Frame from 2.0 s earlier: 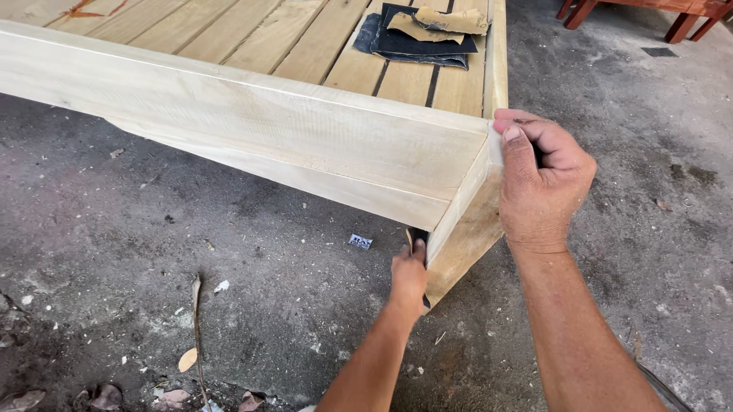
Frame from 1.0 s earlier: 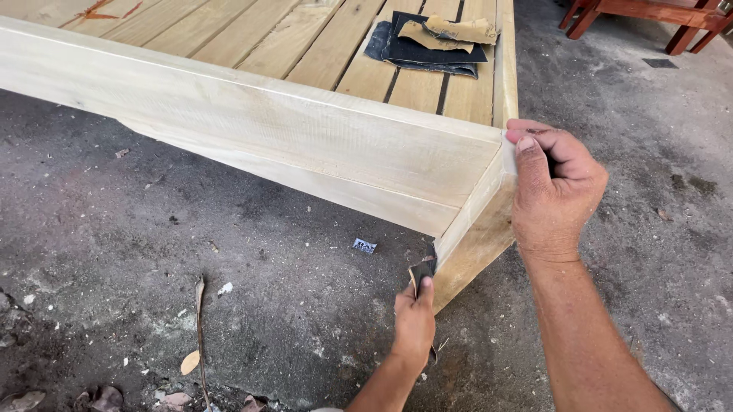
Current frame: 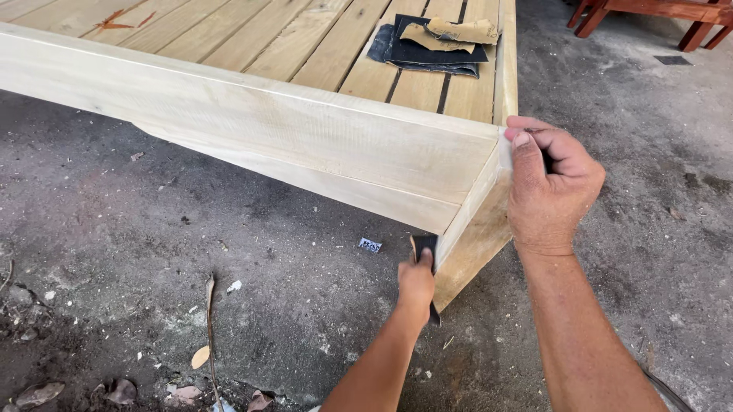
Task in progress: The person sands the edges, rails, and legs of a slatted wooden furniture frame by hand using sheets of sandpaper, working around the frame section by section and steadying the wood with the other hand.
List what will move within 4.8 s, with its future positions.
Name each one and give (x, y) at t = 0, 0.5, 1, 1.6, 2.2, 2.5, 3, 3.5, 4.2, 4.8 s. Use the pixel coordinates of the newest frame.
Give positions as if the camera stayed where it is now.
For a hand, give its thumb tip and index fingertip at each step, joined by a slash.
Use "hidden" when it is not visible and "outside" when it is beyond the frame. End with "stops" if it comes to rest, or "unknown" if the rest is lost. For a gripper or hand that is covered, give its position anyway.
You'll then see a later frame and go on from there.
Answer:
folded black sandpaper sheet: (425, 254) (423, 256) (424, 265) (417, 292) (414, 278) (412, 287) (410, 286) (424, 255) (383, 283) (408, 286)
left hand: (428, 251)/(438, 266) (425, 255)/(432, 270) (425, 261)/(430, 274) (423, 273)/(428, 287) (416, 268)/(415, 286) (414, 274)/(417, 291) (412, 274)/(414, 289) (427, 250)/(434, 263) (399, 270)/(392, 288) (413, 269)/(414, 285)

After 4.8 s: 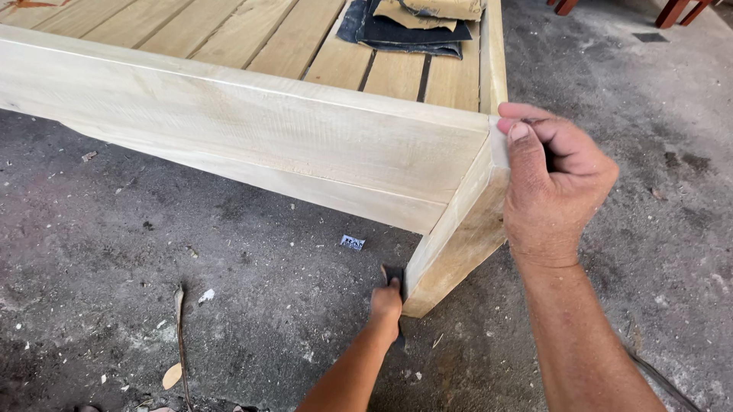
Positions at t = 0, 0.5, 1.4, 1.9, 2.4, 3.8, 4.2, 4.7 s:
folded black sandpaper sheet: (394, 282) (396, 276) (396, 276) (397, 276) (395, 286) (400, 274) (402, 277) (403, 244)
left hand: (399, 265)/(401, 280) (398, 268)/(401, 284) (398, 268)/(400, 283) (400, 266)/(405, 282) (400, 273)/(402, 285) (402, 261)/(404, 275) (402, 265)/(408, 277) (406, 238)/(419, 232)

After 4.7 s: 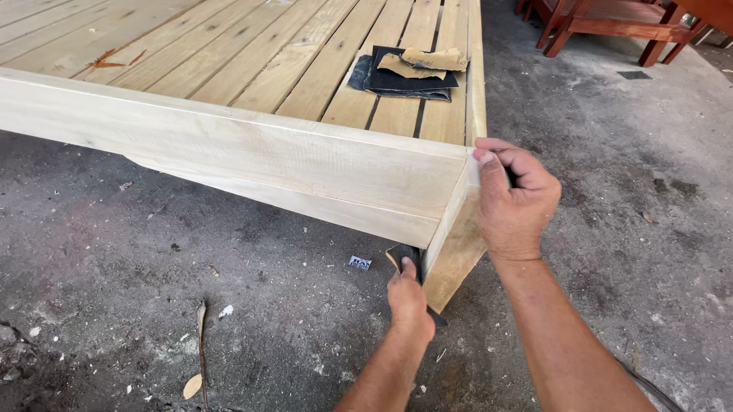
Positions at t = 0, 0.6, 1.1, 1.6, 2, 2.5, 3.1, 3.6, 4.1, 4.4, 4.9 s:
folded black sandpaper sheet: (407, 263) (401, 265) (411, 280) (400, 292) (403, 298) (398, 307) (402, 293) (409, 277) (415, 266) (408, 281) (399, 275)
left hand: (410, 257)/(422, 253) (407, 260)/(421, 259) (415, 276)/(429, 273) (404, 282)/(418, 286) (414, 294)/(420, 286) (408, 303)/(412, 298) (407, 278)/(413, 291) (429, 254)/(431, 263) (429, 264)/(425, 268) (420, 257)/(423, 266) (382, 264)/(402, 261)

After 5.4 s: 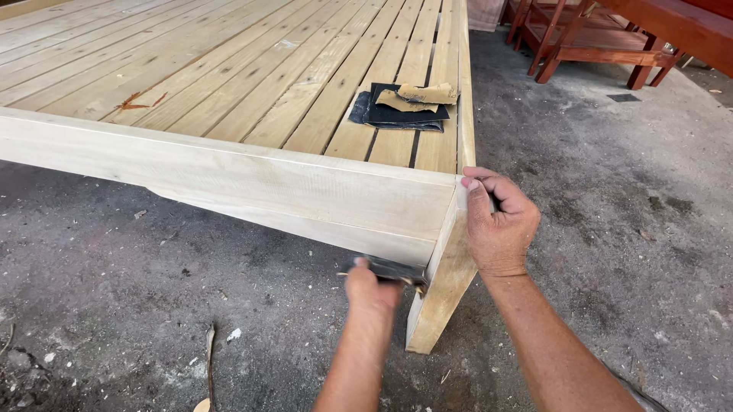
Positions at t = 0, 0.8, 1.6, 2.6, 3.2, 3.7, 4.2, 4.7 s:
folded black sandpaper sheet: (389, 272) (336, 234) (292, 218) (324, 230) (323, 234) (310, 235) (315, 226) (332, 220)
left hand: (353, 258)/(368, 245) (357, 229)/(315, 220) (319, 216)/(283, 207) (341, 223)/(311, 206) (335, 231)/(303, 221) (319, 231)/(288, 222) (338, 221)/(298, 207) (351, 208)/(318, 185)
right hand: (473, 183)/(468, 185) (480, 182)/(473, 182) (472, 180)/(470, 184) (430, 180)/(448, 181) (433, 180)/(452, 177) stops

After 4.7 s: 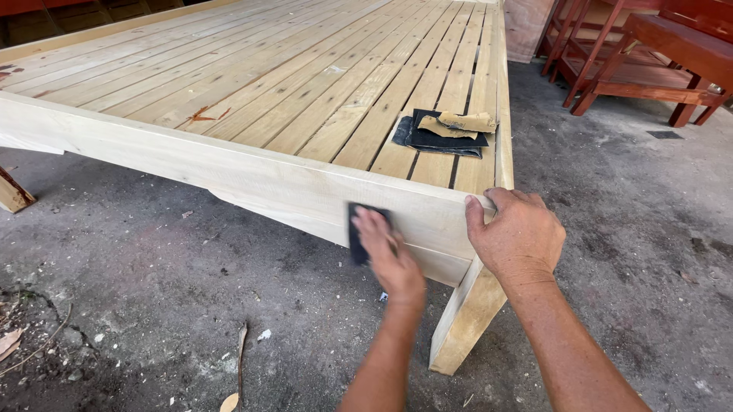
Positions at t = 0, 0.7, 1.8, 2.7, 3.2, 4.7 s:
folded black sandpaper sheet: (369, 233) (326, 208) (372, 235) (359, 233) (342, 230) (328, 214)
left hand: (387, 224)/(359, 200) (359, 213)/(337, 191) (392, 233)/(374, 203) (380, 225)/(359, 198) (363, 227)/(342, 201) (356, 212)/(332, 189)

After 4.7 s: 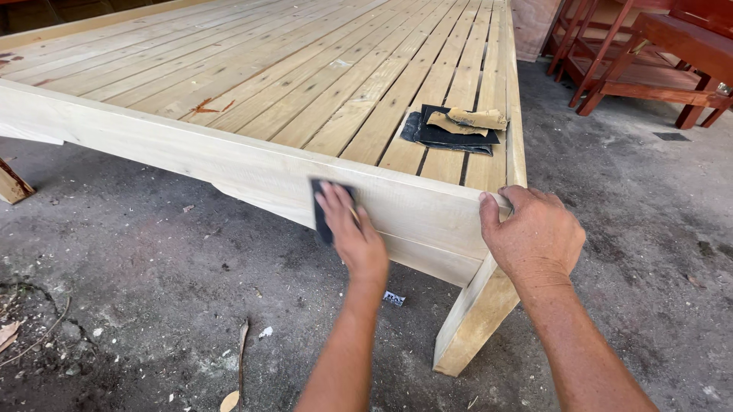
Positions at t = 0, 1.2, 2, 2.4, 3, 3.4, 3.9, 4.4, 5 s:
folded black sandpaper sheet: (333, 211) (396, 222) (335, 236) (351, 222) (418, 242) (462, 234) (452, 308) (442, 309) (444, 311)
left hand: (362, 209)/(338, 185) (419, 237)/(406, 197) (356, 242)/(349, 216) (373, 222)/(373, 224) (431, 263)/(443, 259) (467, 253)/(456, 227) (459, 317)/(458, 298) (448, 299)/(457, 304) (449, 298)/(458, 302)
right hand: (486, 201)/(504, 200) (498, 199)/(501, 204) (498, 200)/(501, 203) (499, 201)/(502, 205) (497, 201)/(503, 201) (503, 194)/(504, 192) (507, 191)/(500, 188) (503, 193)/(502, 194) (516, 195)/(509, 200)

